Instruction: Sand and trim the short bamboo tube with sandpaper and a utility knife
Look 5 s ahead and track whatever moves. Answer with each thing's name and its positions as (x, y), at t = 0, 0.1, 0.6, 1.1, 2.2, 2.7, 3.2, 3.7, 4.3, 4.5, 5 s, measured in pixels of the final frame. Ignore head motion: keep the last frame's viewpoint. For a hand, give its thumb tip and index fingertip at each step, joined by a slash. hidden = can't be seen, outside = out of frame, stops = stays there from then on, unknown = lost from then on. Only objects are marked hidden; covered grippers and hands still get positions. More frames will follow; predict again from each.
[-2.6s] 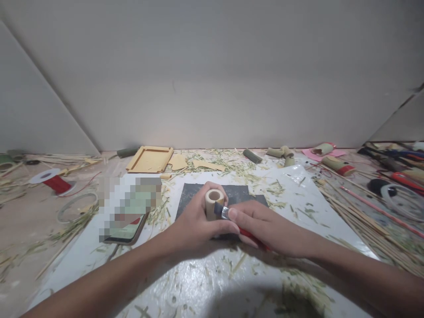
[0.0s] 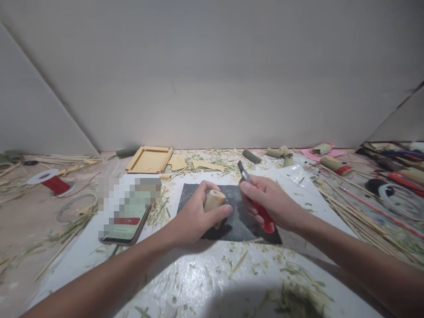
short bamboo tube: (213, 201) (214, 200) (215, 210) (215, 214) (216, 216) (214, 212) (212, 211) (214, 210) (214, 211) (214, 209) (212, 207)
red utility knife: (257, 201) (254, 199) (240, 222) (241, 223) (241, 226) (243, 206) (240, 217) (238, 220) (239, 221) (239, 219) (239, 214)
left hand: (234, 207)/(221, 199) (231, 203)/(224, 197) (237, 231)/(227, 215) (237, 230)/(216, 225) (240, 233)/(221, 227) (239, 220)/(216, 224) (234, 221)/(229, 214) (239, 227)/(226, 216) (238, 226)/(221, 222) (238, 224)/(223, 220) (237, 217)/(222, 217)
right hand: (235, 184)/(248, 199) (233, 193)/(243, 199) (228, 217)/(245, 232) (228, 218)/(247, 232) (227, 220)/(249, 235) (231, 199)/(249, 215) (228, 213)/(246, 226) (226, 215)/(245, 228) (228, 216)/(246, 229) (227, 213)/(246, 228) (228, 207)/(244, 223)

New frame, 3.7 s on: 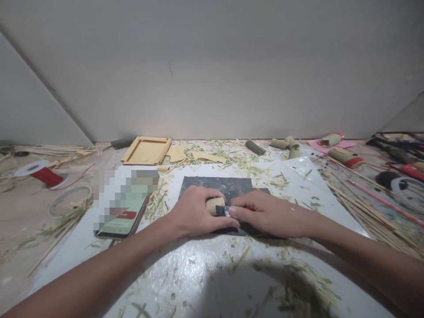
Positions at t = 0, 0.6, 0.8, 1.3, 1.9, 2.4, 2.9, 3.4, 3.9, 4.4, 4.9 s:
red utility knife: (241, 216) (241, 217) (242, 215) (242, 209) (239, 213) (240, 216) (247, 201) (240, 214) (246, 199) (240, 210) (241, 213)
left hand: (241, 223)/(227, 211) (241, 222)/(222, 217) (241, 219)/(224, 215) (240, 213)/(223, 212) (239, 219)/(225, 208) (240, 222)/(219, 215) (237, 211)/(220, 208) (237, 217)/(222, 211) (237, 206)/(217, 212) (237, 214)/(225, 201) (235, 219)/(227, 204)
right hand: (228, 210)/(249, 224) (230, 212)/(250, 225) (228, 209)/(249, 224) (230, 202)/(247, 219) (226, 204)/(244, 222) (228, 206)/(246, 225) (233, 188)/(248, 205) (227, 204)/(245, 220) (232, 186)/(248, 203) (227, 203)/(242, 220) (229, 208)/(248, 222)

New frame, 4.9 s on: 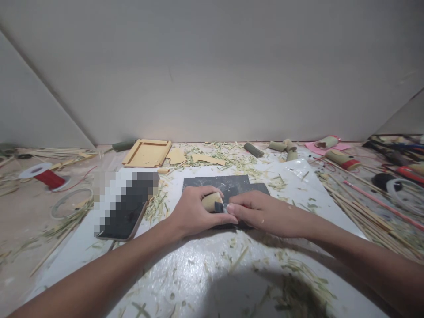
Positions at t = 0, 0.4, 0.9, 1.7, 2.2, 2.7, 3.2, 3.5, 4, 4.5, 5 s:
red utility knife: (239, 214) (240, 213) (242, 200) (241, 216) (245, 204) (249, 186) (239, 213) (239, 214) (240, 210) (239, 211) (238, 216)
left hand: (233, 219)/(225, 205) (239, 221)/(220, 213) (234, 205)/(211, 210) (240, 223)/(222, 215) (237, 210)/(212, 215) (227, 201)/(225, 192) (234, 227)/(206, 215) (231, 224)/(204, 216) (233, 218)/(203, 213) (230, 219)/(204, 212) (237, 230)/(203, 213)
right hand: (227, 209)/(246, 222) (227, 208)/(247, 223) (230, 190)/(248, 207) (228, 211)/(250, 224) (230, 200)/(250, 214) (236, 190)/(241, 191) (228, 214)/(240, 222) (229, 217)/(242, 223) (230, 212)/(241, 218) (228, 213)/(241, 223) (228, 218)/(240, 226)

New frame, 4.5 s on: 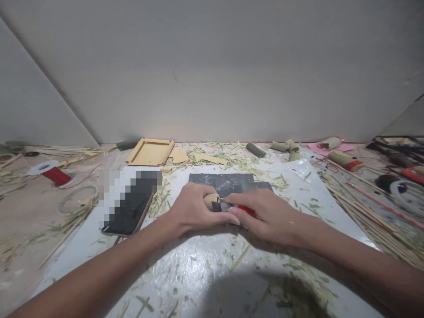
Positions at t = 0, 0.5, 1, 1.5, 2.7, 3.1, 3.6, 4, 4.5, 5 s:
red utility knife: (241, 209) (240, 214) (241, 211) (252, 186) (242, 208) (261, 177) (241, 211) (241, 212) (246, 191) (246, 198)
left hand: (232, 217)/(206, 211) (239, 228)/(205, 212) (240, 222)/(205, 212) (235, 206)/(204, 207) (240, 218)/(205, 210) (232, 202)/(204, 205) (237, 223)/(209, 211) (239, 225)/(208, 213) (236, 207)/(203, 206) (232, 202)/(225, 197)
right hand: (230, 212)/(243, 221) (231, 217)/(242, 225) (231, 213)/(240, 219) (243, 186)/(241, 188) (231, 211)/(245, 217) (248, 174)/(255, 182) (229, 212)/(243, 219) (229, 216)/(246, 222) (240, 190)/(249, 198) (236, 200)/(245, 204)

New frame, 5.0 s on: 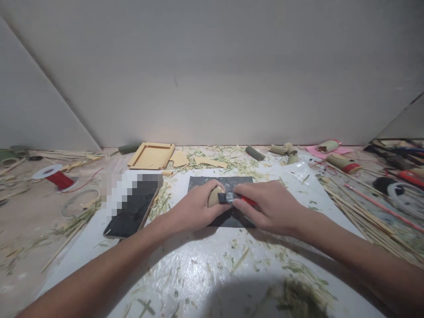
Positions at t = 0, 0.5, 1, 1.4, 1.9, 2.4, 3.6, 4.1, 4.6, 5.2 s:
red utility knife: (245, 201) (244, 206) (245, 205) (254, 180) (249, 195) (243, 212) (244, 212) (247, 207) (252, 198) (248, 203)
left hand: (232, 205)/(225, 199) (241, 214)/(222, 208) (242, 214)/(214, 211) (236, 200)/(209, 205) (224, 200)/(221, 189) (217, 210)/(222, 201) (219, 209)/(220, 202) (223, 206)/(223, 197) (224, 206)/(224, 192) (224, 208)/(227, 196)
right hand: (235, 202)/(244, 206) (237, 208)/(245, 211) (236, 208)/(247, 212) (245, 181)/(251, 187) (239, 191)/(246, 205) (235, 212)/(244, 222) (234, 210)/(242, 216) (235, 203)/(244, 210) (237, 197)/(246, 205) (239, 200)/(247, 208)

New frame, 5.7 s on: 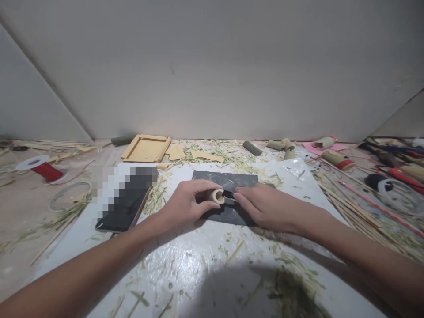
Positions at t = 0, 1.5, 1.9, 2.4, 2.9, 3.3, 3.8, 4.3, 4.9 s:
short bamboo tube: (215, 196) (214, 197) (214, 194) (213, 185) (206, 196) (210, 195) (208, 206) (207, 211) (207, 213)
red utility knife: (244, 200) (243, 206) (242, 205) (240, 192) (241, 191) (238, 202) (234, 213) (234, 219) (235, 218)
left hand: (221, 205)/(226, 195) (220, 206)/(222, 191) (219, 201)/(220, 190) (218, 193)/(219, 183) (213, 182)/(217, 177) (221, 201)/(228, 191) (230, 219)/(227, 212) (237, 235)/(207, 221) (238, 234)/(205, 222)
right hand: (234, 196)/(243, 210) (233, 205)/(244, 213) (232, 200)/(240, 207) (231, 189)/(239, 196) (230, 191)/(240, 204) (231, 198)/(229, 199) (224, 215)/(232, 220) (223, 221)/(237, 228) (226, 219)/(238, 229)

